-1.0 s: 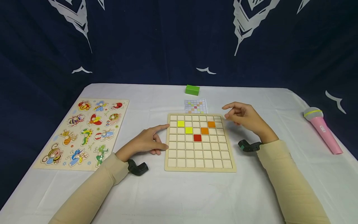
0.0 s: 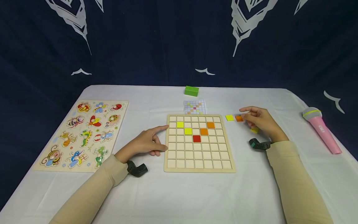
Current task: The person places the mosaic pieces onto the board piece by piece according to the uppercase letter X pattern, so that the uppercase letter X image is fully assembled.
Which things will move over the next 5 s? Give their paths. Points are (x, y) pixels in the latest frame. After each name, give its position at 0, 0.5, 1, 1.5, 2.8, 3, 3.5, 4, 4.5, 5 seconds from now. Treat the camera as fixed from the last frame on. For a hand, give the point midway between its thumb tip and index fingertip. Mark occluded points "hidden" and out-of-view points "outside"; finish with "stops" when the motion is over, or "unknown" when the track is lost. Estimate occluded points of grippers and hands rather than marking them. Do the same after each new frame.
orange square tile: (239, 118) (239, 118) (238, 118) (238, 118) (215, 119) (212, 121) (202, 129) (195, 137) (191, 144) (188, 145)
right hand: (244, 113) (245, 117) (245, 119) (245, 120) (223, 120) (219, 122) (209, 131) (203, 139) (199, 146) (196, 147)

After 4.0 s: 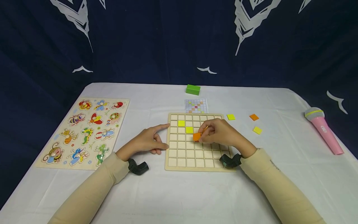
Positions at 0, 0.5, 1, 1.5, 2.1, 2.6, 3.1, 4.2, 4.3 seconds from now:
orange square tile: (197, 136) (193, 143) (190, 144) stops
right hand: (204, 138) (200, 145) (197, 146) (197, 145) (213, 127) (229, 110) (236, 114) (236, 121) (235, 121)

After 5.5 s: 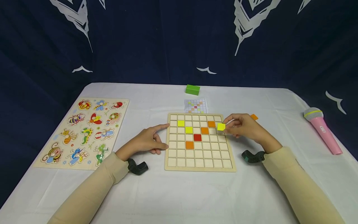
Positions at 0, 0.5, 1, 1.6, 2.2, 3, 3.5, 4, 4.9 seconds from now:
yellow square tile: (221, 126) (214, 137) (211, 144) (206, 145) stops
right hand: (227, 128) (221, 138) (217, 145) (213, 147) (213, 144) (237, 119) (256, 112) (260, 114) (259, 118)

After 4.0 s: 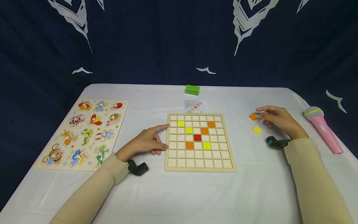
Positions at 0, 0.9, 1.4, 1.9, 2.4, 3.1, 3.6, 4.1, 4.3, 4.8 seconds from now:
orange square tile: (253, 116) (253, 117) (253, 117) (241, 118) (225, 124) (205, 133) (194, 141) (186, 150) (183, 153) (181, 153)
right hand: (260, 114) (260, 118) (259, 119) (247, 119) (232, 126) (212, 135) (202, 143) (193, 152) (190, 155) (188, 155)

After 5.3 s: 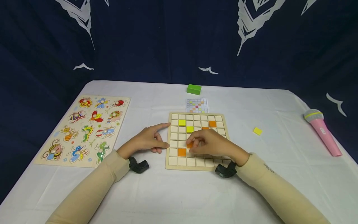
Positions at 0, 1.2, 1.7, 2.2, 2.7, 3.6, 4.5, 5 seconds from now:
yellow square tile: (257, 131) (257, 131) (257, 131) (257, 131) (257, 132) (243, 132) (227, 140) (219, 151)
right hand: (193, 149) (250, 125) (263, 125) (262, 130) (261, 132) (249, 133) (234, 142) (227, 153)

